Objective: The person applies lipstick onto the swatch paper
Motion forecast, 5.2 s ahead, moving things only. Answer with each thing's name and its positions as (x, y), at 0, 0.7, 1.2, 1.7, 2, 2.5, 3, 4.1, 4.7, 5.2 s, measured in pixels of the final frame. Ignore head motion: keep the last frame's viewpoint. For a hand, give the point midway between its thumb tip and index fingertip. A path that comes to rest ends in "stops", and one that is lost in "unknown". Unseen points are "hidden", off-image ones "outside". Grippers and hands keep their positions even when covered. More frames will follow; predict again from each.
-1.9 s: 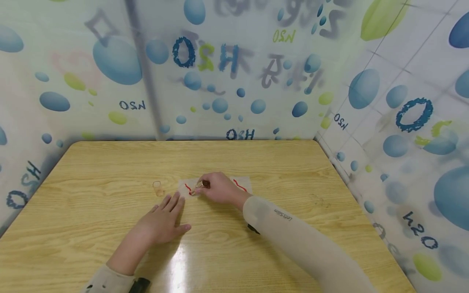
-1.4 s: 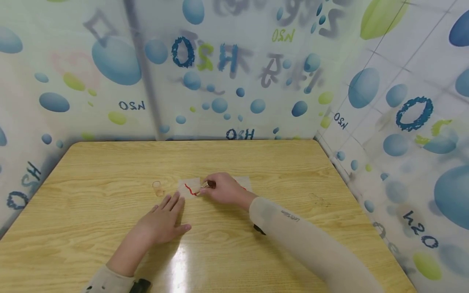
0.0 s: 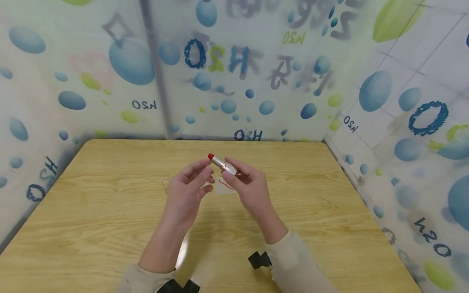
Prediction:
red lipstick in silver tube: (224, 165) (215, 178) (214, 178) (216, 179) (216, 180) (216, 182) (213, 183) (229, 168) stops
left hand: (206, 165) (207, 173) (205, 175) (207, 175) (209, 176) (206, 180) (203, 180) (175, 164) (165, 182) (167, 185)
right hand: (221, 166) (213, 185) (212, 185) (213, 186) (215, 188) (213, 189) (210, 189) (226, 174) stops

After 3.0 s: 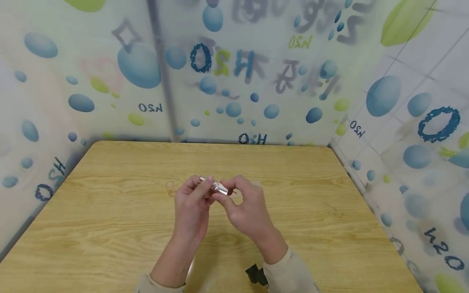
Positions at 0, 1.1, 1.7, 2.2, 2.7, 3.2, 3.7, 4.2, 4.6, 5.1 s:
red lipstick in silver tube: (216, 186) (233, 171) (232, 174) (233, 175) (234, 174) (237, 173) (235, 171) (229, 174) (229, 176) (226, 177)
clear lipstick cap: (171, 189) (171, 189) (171, 189) (172, 187) (171, 187) (176, 171) (190, 170) (203, 173) (208, 175) (213, 176)
left hand: (206, 183) (178, 167) (169, 184) (171, 187) (169, 184) (173, 167) (182, 170) (194, 174) (200, 176) (205, 178)
right hand: (213, 192) (229, 177) (229, 179) (229, 179) (230, 178) (234, 176) (233, 174) (227, 177) (226, 179) (223, 179)

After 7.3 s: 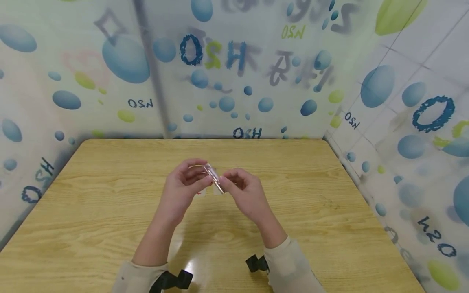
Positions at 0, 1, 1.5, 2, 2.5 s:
red lipstick in silver tube: (217, 183) (227, 177) (250, 167) (266, 176) (269, 179)
clear lipstick cap: (210, 172) (225, 166) (251, 158) (268, 167) (271, 170)
left hand: (206, 170) (207, 171) (195, 172) (193, 175) (194, 176)
right hand: (216, 179) (220, 169) (244, 158) (261, 169) (265, 173)

